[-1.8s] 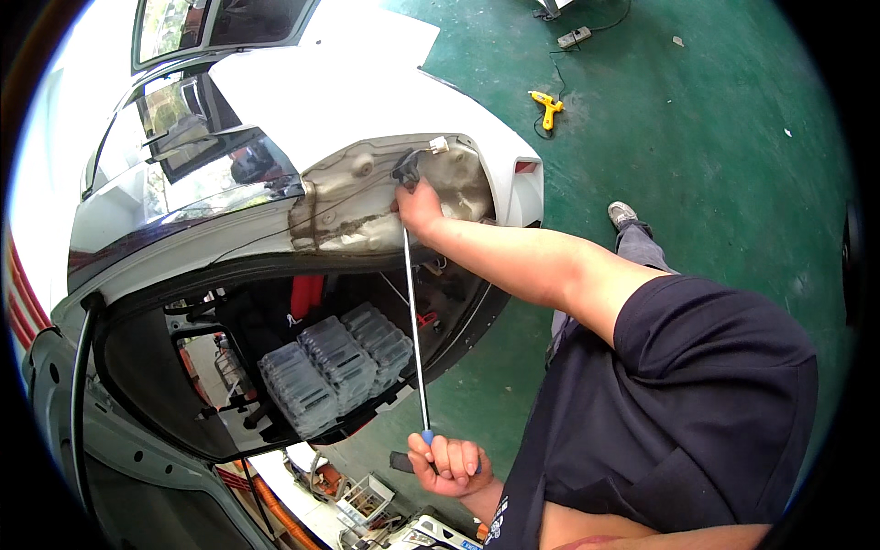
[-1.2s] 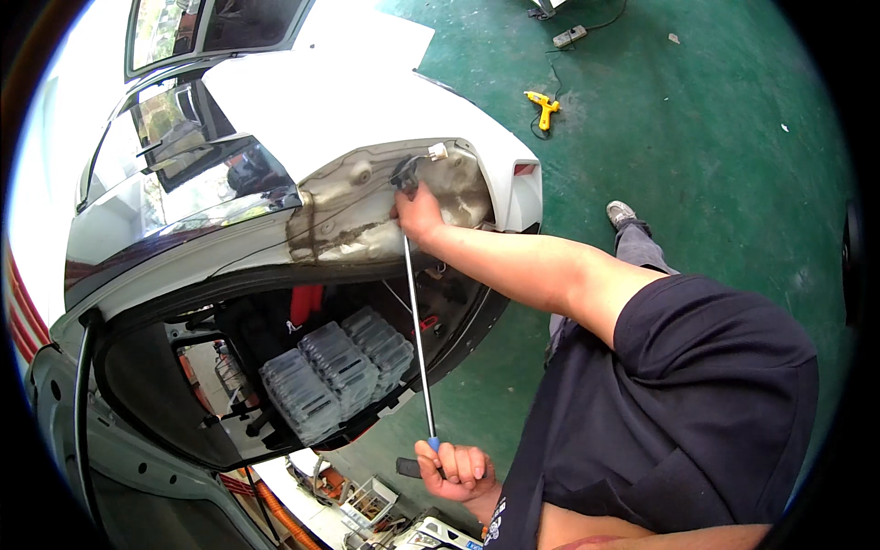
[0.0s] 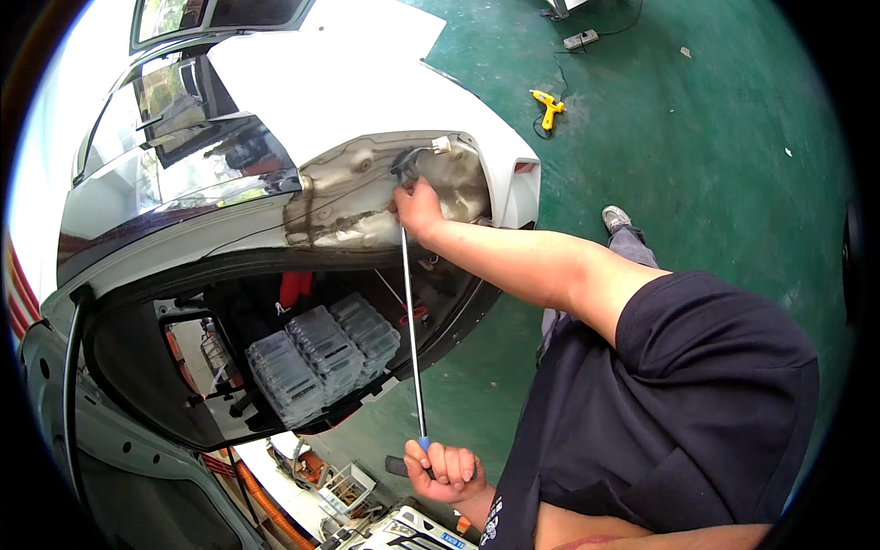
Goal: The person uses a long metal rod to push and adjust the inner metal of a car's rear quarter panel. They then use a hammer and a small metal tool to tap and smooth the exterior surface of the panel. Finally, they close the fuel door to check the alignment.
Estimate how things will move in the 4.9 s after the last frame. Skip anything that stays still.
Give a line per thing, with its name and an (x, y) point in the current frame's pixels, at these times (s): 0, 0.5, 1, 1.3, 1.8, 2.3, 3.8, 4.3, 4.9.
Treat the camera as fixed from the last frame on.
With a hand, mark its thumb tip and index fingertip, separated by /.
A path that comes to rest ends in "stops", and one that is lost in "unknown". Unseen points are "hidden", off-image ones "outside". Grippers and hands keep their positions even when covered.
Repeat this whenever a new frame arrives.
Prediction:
long metal rod with blue grip: (413, 334) (408, 334) (411, 334) (412, 333) (416, 332) (419, 353) (177, 280) (259, 81) (470, 251)
left hand: (402, 458)/(424, 466) (399, 460)/(416, 468) (396, 462)/(420, 469) (408, 455)/(422, 463) (402, 460)/(427, 462) (416, 501)/(434, 473) unknown
right hand: (395, 189)/(401, 189) (395, 194)/(401, 194) (397, 189)/(402, 189) (396, 189)/(401, 190) (397, 187)/(403, 185) (403, 197)/(410, 202) (325, 231)/(341, 221) (330, 131)/(346, 150) (488, 226)/(493, 241)

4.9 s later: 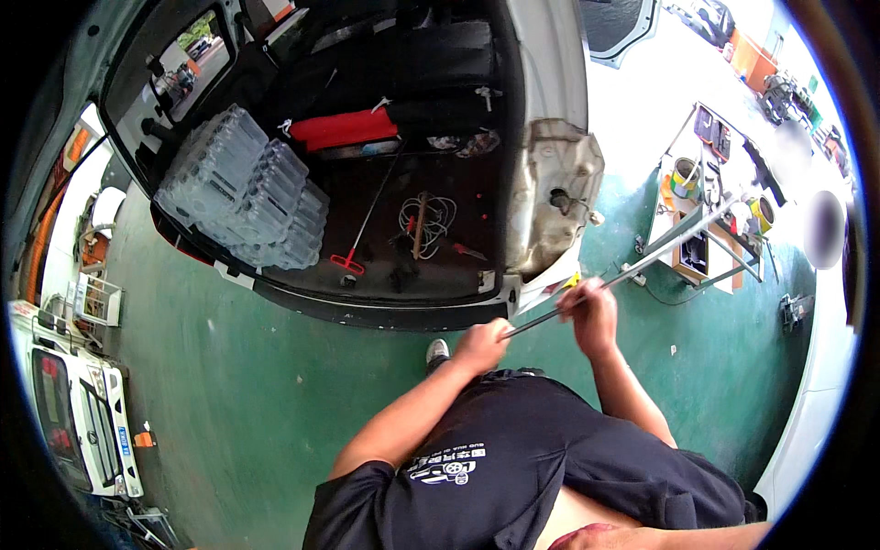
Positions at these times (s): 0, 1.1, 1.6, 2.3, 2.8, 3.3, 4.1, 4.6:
long metal rod with blue grip: (619, 278) (369, 216) (388, 210) (396, 223) (396, 223) hidden hidden hidden
wooden tapping stick (hammer): (419, 227) (422, 224) (431, 218) (516, 332) (566, 432) (583, 392) (653, 217) (637, 184)
small red and metal tap-down punch: (411, 227) (411, 227) (420, 227) (551, 225) (676, 228) (639, 125) (597, 134) (596, 134)
left hand: (514, 335)/(507, 326) (337, 272)/(330, 274) (343, 265)/(335, 262) (498, 344)/(497, 351) (662, 232)/(653, 230) (633, 130)/(630, 127) (597, 137)/(592, 136) (597, 139)/(590, 135)
right hand: (592, 281)/(579, 292) (425, 243)/(436, 238) (420, 243)/(438, 236) (493, 368)/(495, 356) (561, 424)/(553, 424) (570, 398)/(566, 398) (636, 232)/(626, 233) (624, 197)/(613, 201)

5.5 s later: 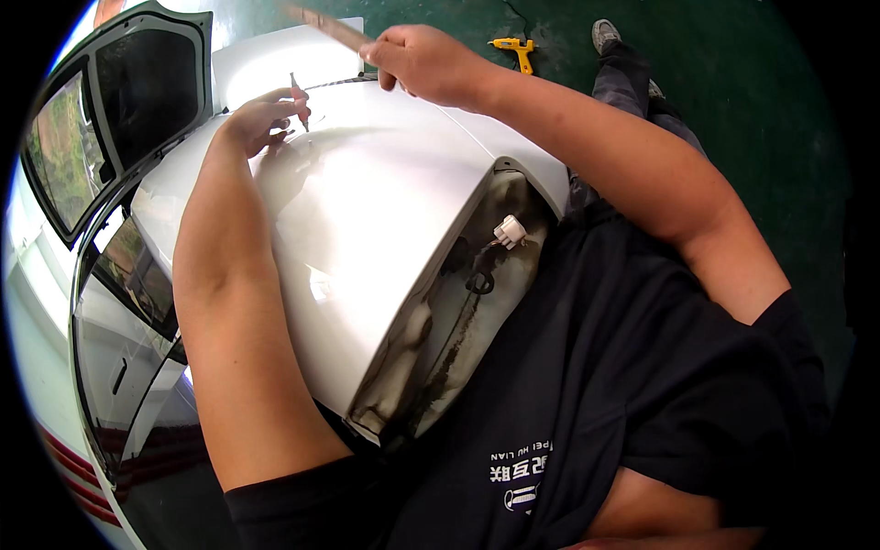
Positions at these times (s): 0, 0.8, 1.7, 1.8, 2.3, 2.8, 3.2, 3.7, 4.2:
wooden tapping stick (hammer): (351, 39) (343, 78) (353, 47) (363, 22) (355, 22) (341, 59) (342, 80) (349, 36) (344, 32)
right hand: (365, 54)/(381, 79) (364, 91)/(385, 103) (364, 69)/(381, 82) (363, 54)/(377, 66) (366, 53)/(380, 67) (361, 75)/(383, 83) (366, 82)/(388, 94) (364, 64)/(381, 77) (363, 69)/(382, 79)

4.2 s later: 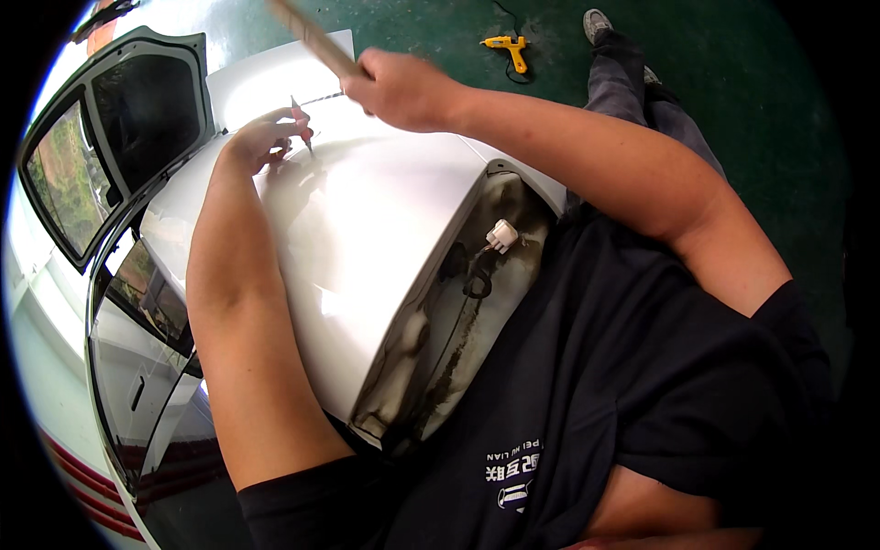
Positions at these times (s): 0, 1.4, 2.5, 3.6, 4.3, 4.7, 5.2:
wooden tapping stick (hammer): (327, 51) (344, 13) (338, 39) (349, 34) (347, 34) (354, 86) (354, 32)
left hand: (309, 122)/(307, 117) (307, 112)/(306, 113) (310, 114)/(308, 115) (322, 112)/(317, 115) stops
right hand: (349, 86)/(370, 93) (350, 44)/(367, 55) (353, 78)/(368, 81) (358, 76)/(376, 84) (360, 77)/(377, 82) (365, 83)/(381, 93) (367, 67)/(381, 79)

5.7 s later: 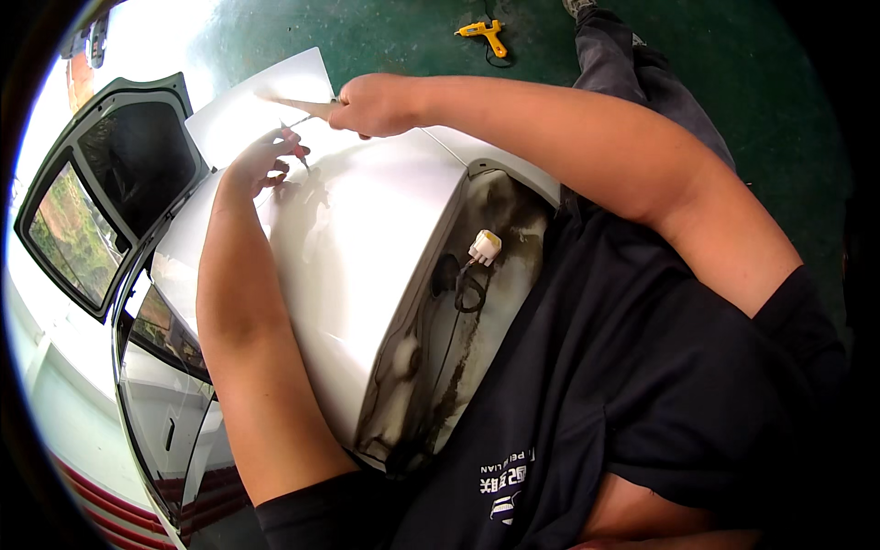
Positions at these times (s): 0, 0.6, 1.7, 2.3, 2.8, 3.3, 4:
wooden tapping stick (hammer): (314, 109) (305, 81) (316, 88) (319, 77) (327, 78) (302, 48) (307, 58)
right hand: (328, 107)/(350, 112) (329, 113)/(352, 118) (340, 112)/(359, 117) (347, 104)/(363, 109) (348, 103)/(365, 107) (318, 79)/(337, 86) (323, 87)/(341, 96)

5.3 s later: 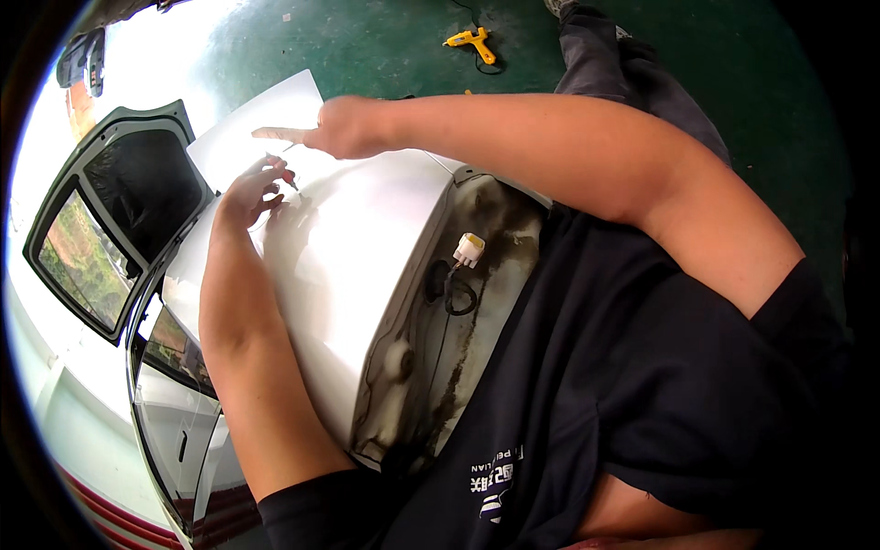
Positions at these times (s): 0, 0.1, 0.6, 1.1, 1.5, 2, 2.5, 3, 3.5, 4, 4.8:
wooden tapping stick (hammer): (293, 135) (284, 98) (279, 96) (280, 94) (282, 82) (289, 100) (305, 134) (282, 76) (286, 95) (294, 129) (298, 118)
left hand: (282, 161)/(284, 165) (282, 160)/(285, 164) (293, 155)/(292, 158) (294, 154)/(294, 158) (291, 157)/(292, 160) (293, 154)/(293, 159) (294, 154)/(294, 160) (290, 158)/(291, 164) (287, 161)/(289, 164) (292, 154)/(293, 160) (298, 152)/(298, 158)
right hand: (305, 136)/(330, 142) (304, 127)/(326, 134) (299, 131)/(323, 117) (301, 115)/(326, 125) (304, 117)/(323, 115) (308, 120)/(324, 108) (307, 127)/(332, 125) (309, 127)/(327, 113) (307, 118)/(329, 123) (313, 126)/(338, 130) (316, 124)/(339, 126)

